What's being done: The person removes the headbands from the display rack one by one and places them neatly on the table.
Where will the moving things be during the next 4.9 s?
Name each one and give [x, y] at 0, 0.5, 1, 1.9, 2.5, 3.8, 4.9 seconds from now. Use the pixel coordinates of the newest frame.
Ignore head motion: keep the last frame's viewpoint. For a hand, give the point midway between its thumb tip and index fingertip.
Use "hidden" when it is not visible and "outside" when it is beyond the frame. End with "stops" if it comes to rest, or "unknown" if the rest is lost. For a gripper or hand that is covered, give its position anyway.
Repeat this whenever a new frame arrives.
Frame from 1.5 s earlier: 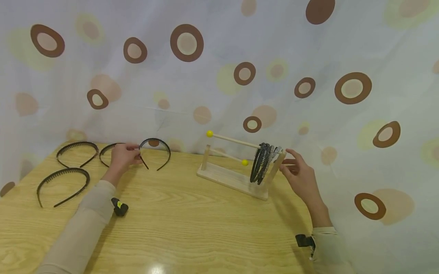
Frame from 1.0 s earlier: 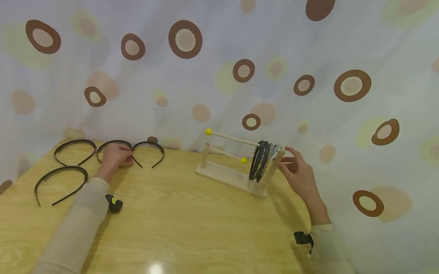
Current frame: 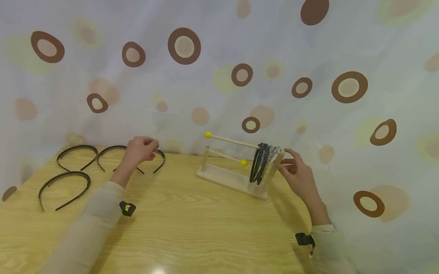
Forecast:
black toothed headband: [258, 162] [258, 162] [258, 162] [257, 161] [256, 159] [234, 122] [181, 134]
left hand: [166, 142] [225, 154] [258, 156] [261, 167] [252, 160] [226, 132] [175, 138]

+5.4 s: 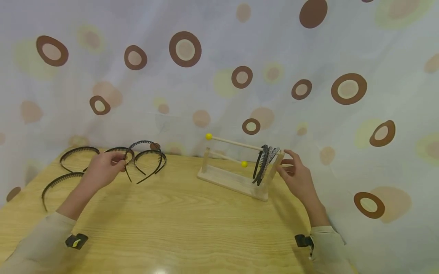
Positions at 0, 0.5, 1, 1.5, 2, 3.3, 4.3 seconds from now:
black toothed headband: [144, 160] [125, 182] [114, 188] [111, 189] stops
left hand: [137, 158] [116, 181] [103, 188] unknown

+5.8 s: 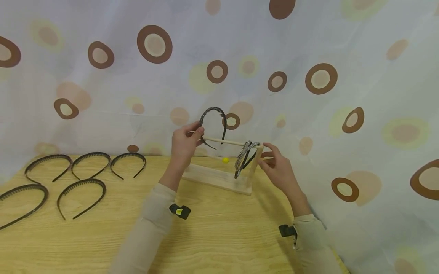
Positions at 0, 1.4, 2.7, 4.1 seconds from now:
black toothed headband: [213, 127] [148, 132] [123, 193] [125, 195]
left hand: [209, 126] [137, 126] [124, 174] [229, 147]

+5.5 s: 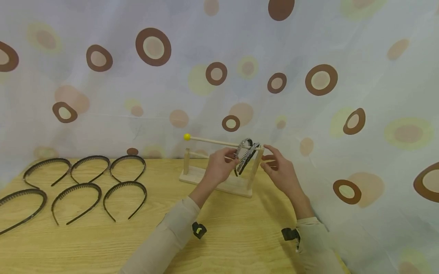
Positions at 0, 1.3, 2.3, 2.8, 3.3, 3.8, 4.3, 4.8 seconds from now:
black and silver headband: [244, 155] [194, 125] [168, 153] [166, 167] [161, 167] stops
left hand: [243, 155] [191, 129] [163, 147] [161, 158] [157, 159] [174, 150] [213, 159] [251, 178]

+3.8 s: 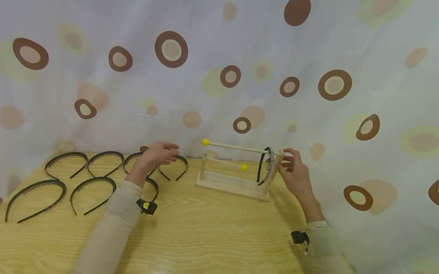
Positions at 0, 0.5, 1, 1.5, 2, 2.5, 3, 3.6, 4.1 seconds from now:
black and silver headband: [266, 165] [266, 165] [266, 165] [272, 168] [269, 167] [269, 163] [262, 142] [241, 123] hidden
left hand: [186, 149] [224, 160] [261, 179] [272, 175] [271, 175] [265, 166] [255, 149] [235, 132] unknown

